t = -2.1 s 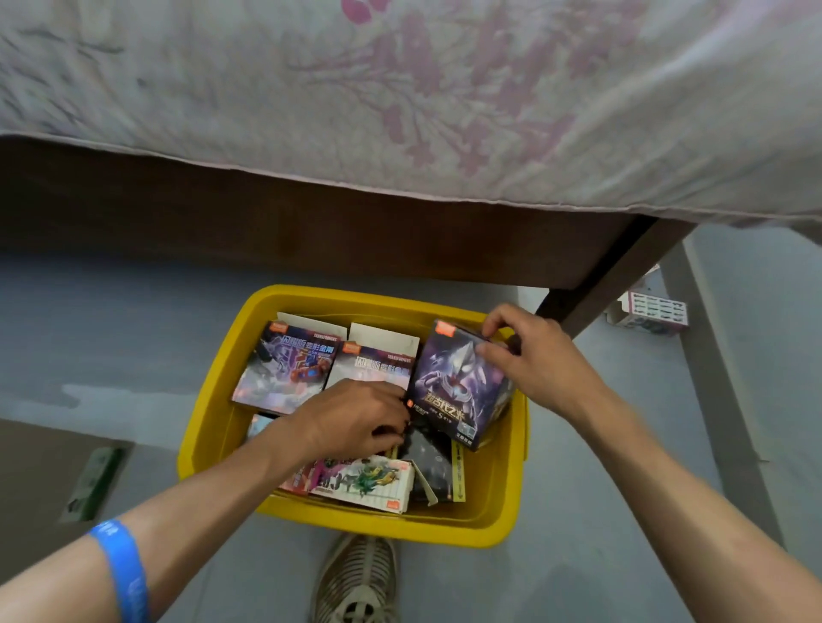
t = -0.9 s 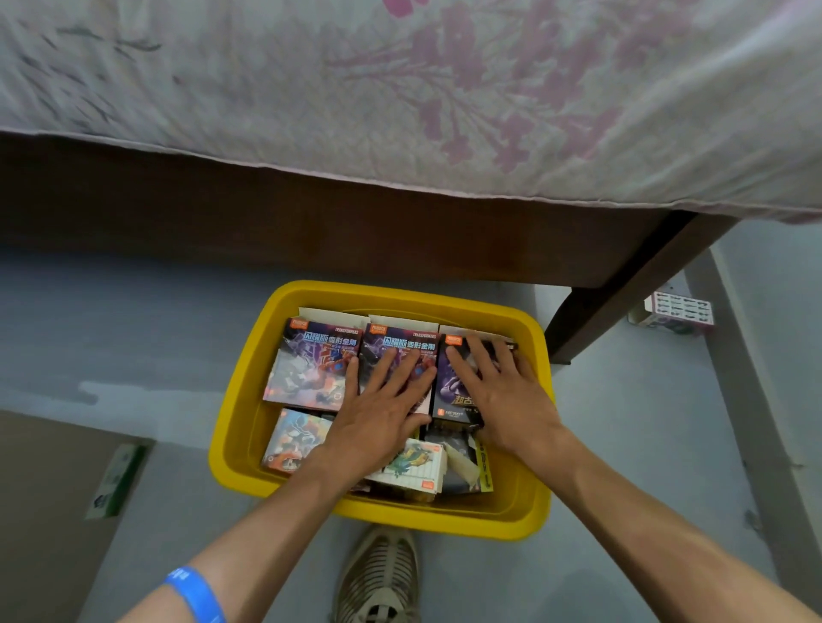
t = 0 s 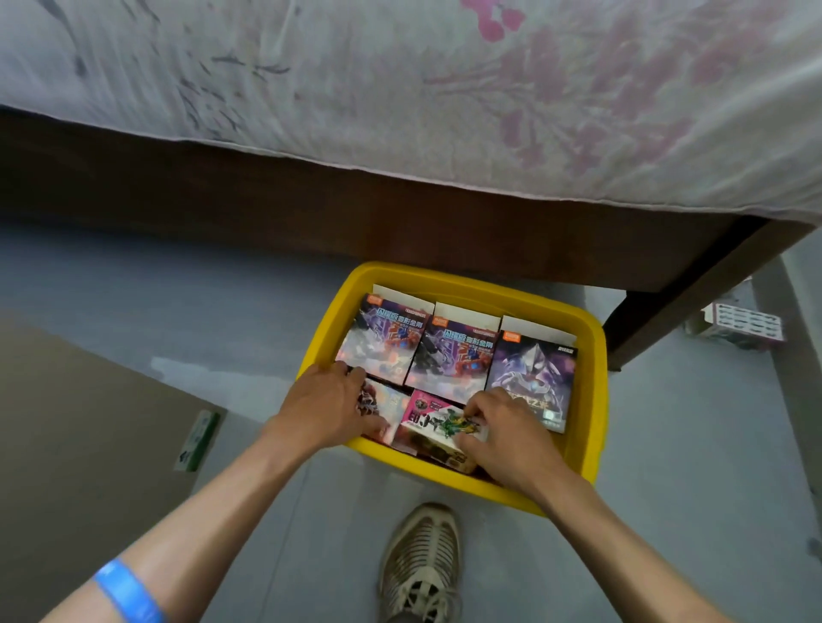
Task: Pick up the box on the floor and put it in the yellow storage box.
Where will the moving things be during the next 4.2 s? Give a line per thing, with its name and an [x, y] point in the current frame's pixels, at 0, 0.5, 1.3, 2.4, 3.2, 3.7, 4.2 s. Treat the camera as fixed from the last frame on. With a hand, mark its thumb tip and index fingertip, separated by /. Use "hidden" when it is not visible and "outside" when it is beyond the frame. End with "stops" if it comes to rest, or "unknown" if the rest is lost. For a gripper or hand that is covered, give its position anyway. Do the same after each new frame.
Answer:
pink and white robot toy box: [443, 425] [453, 427] [399, 410] stops
small orange and blue toy box: [379, 407] [387, 398] [517, 412] hidden [551, 429] [539, 446] hidden
left hand: [384, 419]/[357, 387] [383, 392]/[370, 389] [490, 342]/[496, 366] [495, 456]/[510, 457] unknown
right hand: [452, 436]/[463, 414] [475, 452]/[476, 407] [512, 394]/[519, 355] [546, 430]/[556, 375] [519, 449]/[535, 377] [525, 468]/[522, 412] [524, 448]/[519, 437]

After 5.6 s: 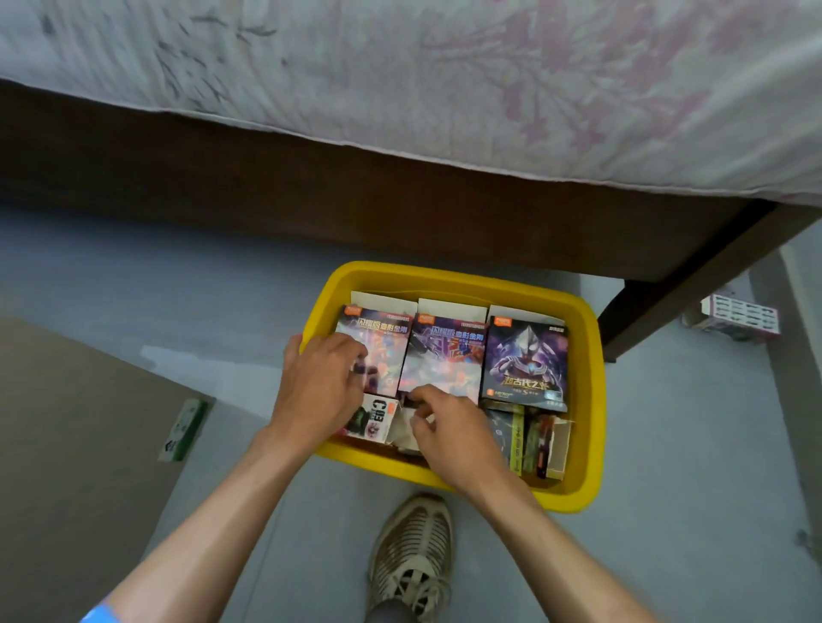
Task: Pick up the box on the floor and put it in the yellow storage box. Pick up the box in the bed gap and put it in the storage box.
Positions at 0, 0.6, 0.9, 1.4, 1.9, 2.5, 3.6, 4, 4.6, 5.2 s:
pink and white C03 toy box: [737, 317] [737, 317] [737, 317] [737, 317] [737, 317] [737, 317] [706, 234] outside outside [383, 478]
orange and white C01 toy box: hidden [714, 265] [714, 265] [714, 265] [714, 265] [714, 265] [730, 247] [765, 231] outside [497, 449]
left hand: [350, 371]/[365, 357] [615, 370]/[635, 352] outside unknown
right hand: [411, 413]/[404, 400] [634, 386]/[623, 392] outside outside outside [761, 273]/[751, 271] [741, 193]/[745, 210] unknown

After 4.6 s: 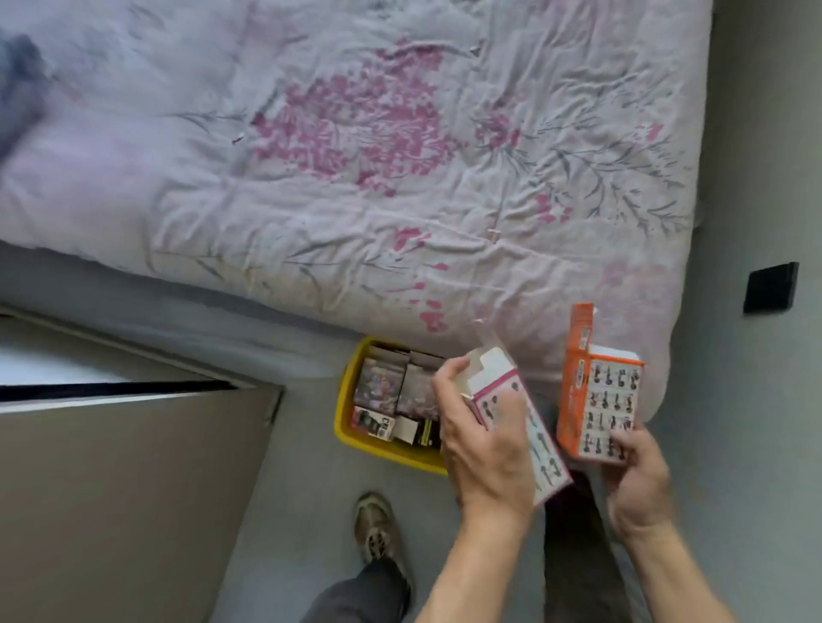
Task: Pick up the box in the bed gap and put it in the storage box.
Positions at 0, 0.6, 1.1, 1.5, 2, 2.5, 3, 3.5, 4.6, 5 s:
pink and white C03 toy box: [516, 426] [383, 459] [388, 443] [398, 407] [370, 395] [375, 431] [372, 420] [366, 402] [366, 393] [365, 392]
orange and white C01 toy box: [601, 401] [437, 440] [424, 442] stops
left hand: [516, 388]/[491, 365] [369, 441]/[356, 442] [373, 416]/[355, 422] [370, 408]/[363, 395] [367, 413]/[352, 389] [366, 431]/[349, 416] [368, 433]/[356, 419] [357, 422]/[351, 396] [367, 423]/[362, 394] [379, 409]/[352, 385]
right hand: [606, 435]/[590, 394] [436, 460]/[443, 423] [404, 448]/[409, 424] [385, 411]/[395, 395] [365, 387]/[379, 372] [373, 414]/[375, 402] [361, 426]/[368, 416] [374, 402]/[368, 399] [367, 382]/[366, 364] [368, 380]/[375, 361]

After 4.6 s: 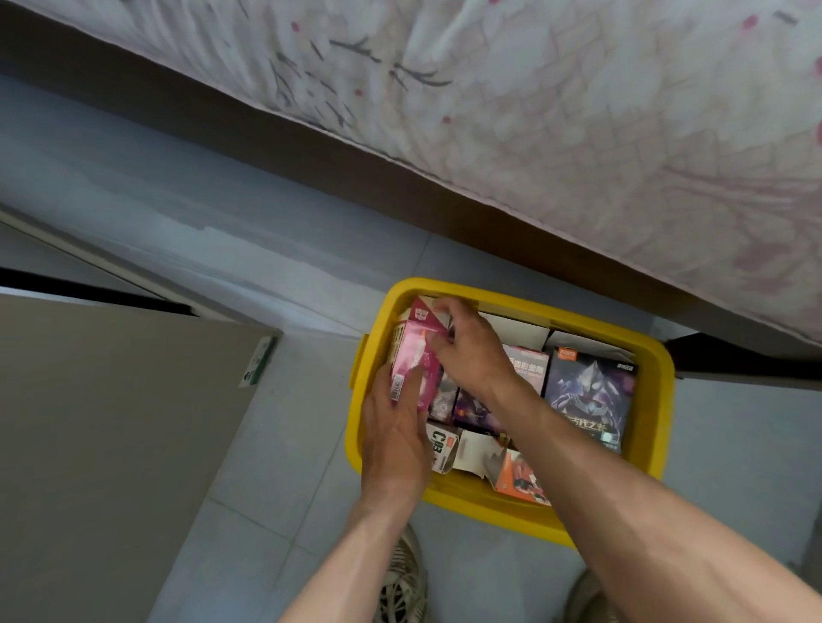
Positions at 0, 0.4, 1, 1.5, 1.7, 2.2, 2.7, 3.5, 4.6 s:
pink and white C03 toy box: [419, 357] [418, 355] [418, 347] [431, 330] [433, 319] [431, 353] [431, 353] hidden hidden
left hand: [419, 411]/[415, 358] [446, 389]/[398, 339] [445, 393]/[417, 332] [439, 343]/[422, 300] [450, 331]/[421, 303] [711, 499]/[659, 401] unknown
right hand: [425, 337]/[427, 305] [428, 333]/[445, 301] [425, 346]/[444, 306] [443, 313]/[443, 307] [461, 329]/[466, 311] [723, 445]/[724, 424] unknown

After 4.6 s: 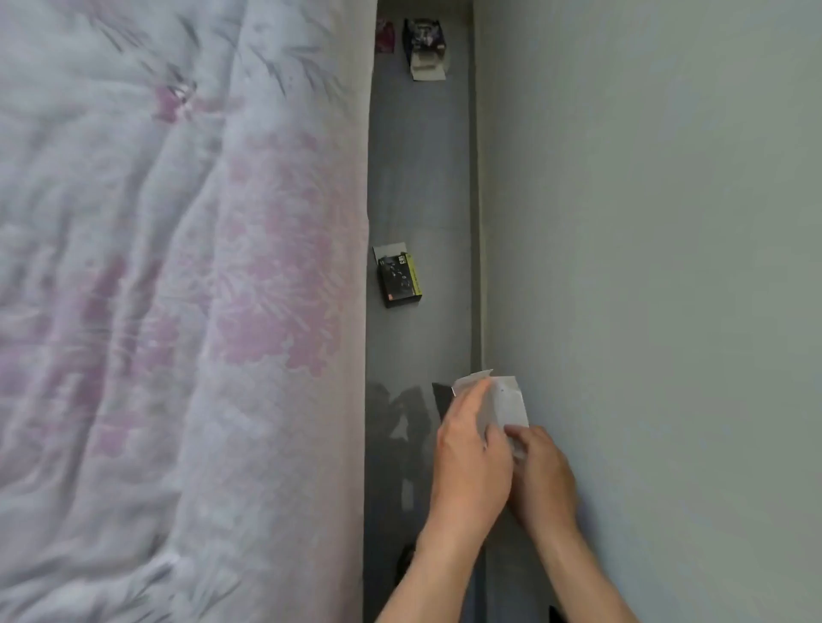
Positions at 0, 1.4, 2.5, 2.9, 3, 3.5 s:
black and purple toy box: [495, 411] [433, 247] [412, 262] [450, 68] outside outside
black and yellow toy box: [398, 277] [398, 277] [436, 213] outside outside outside
left hand: [481, 423]/[485, 369] [468, 192]/[429, 200] [434, 224]/[406, 222] outside outside outside
right hand: [505, 449]/[502, 427] [452, 155]/[452, 146] [447, 219]/[448, 213] outside outside outside

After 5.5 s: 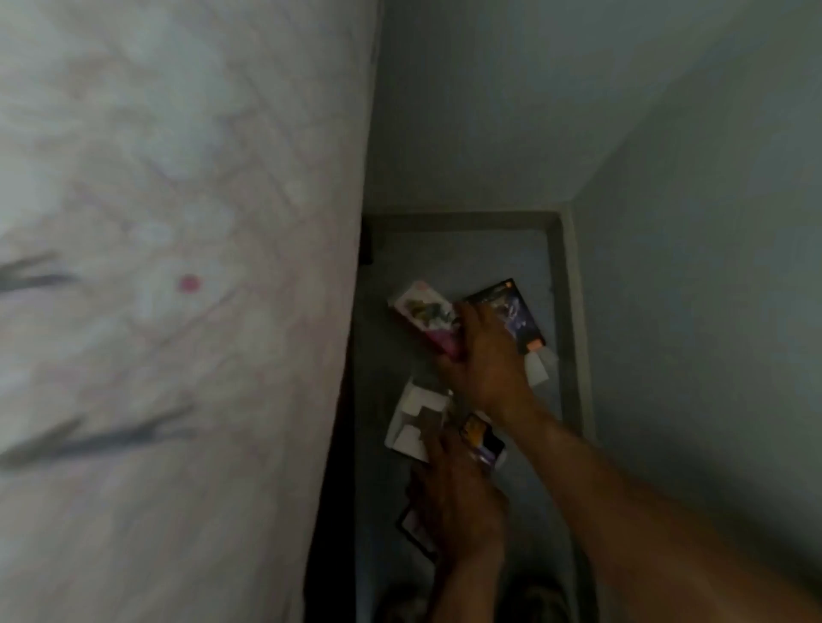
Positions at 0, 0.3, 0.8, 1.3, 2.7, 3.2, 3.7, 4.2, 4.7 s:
black and purple toy box: [473, 439] [560, 523] outside [453, 469] hidden hidden hidden hidden hidden
black and yellow toy box: [417, 527] [456, 619] outside hidden hidden hidden hidden hidden hidden
pink and white robot toy box: [430, 316] [578, 397] [728, 460] [515, 421] hidden hidden hidden hidden hidden
left hand: [498, 469]/[465, 426] [616, 561]/[505, 424] outside/[725, 477] [565, 511]/[501, 438] unknown
right hand: [449, 358]/[469, 310] [593, 473]/[645, 426] [785, 622]/outside [574, 424]/[554, 397] unknown

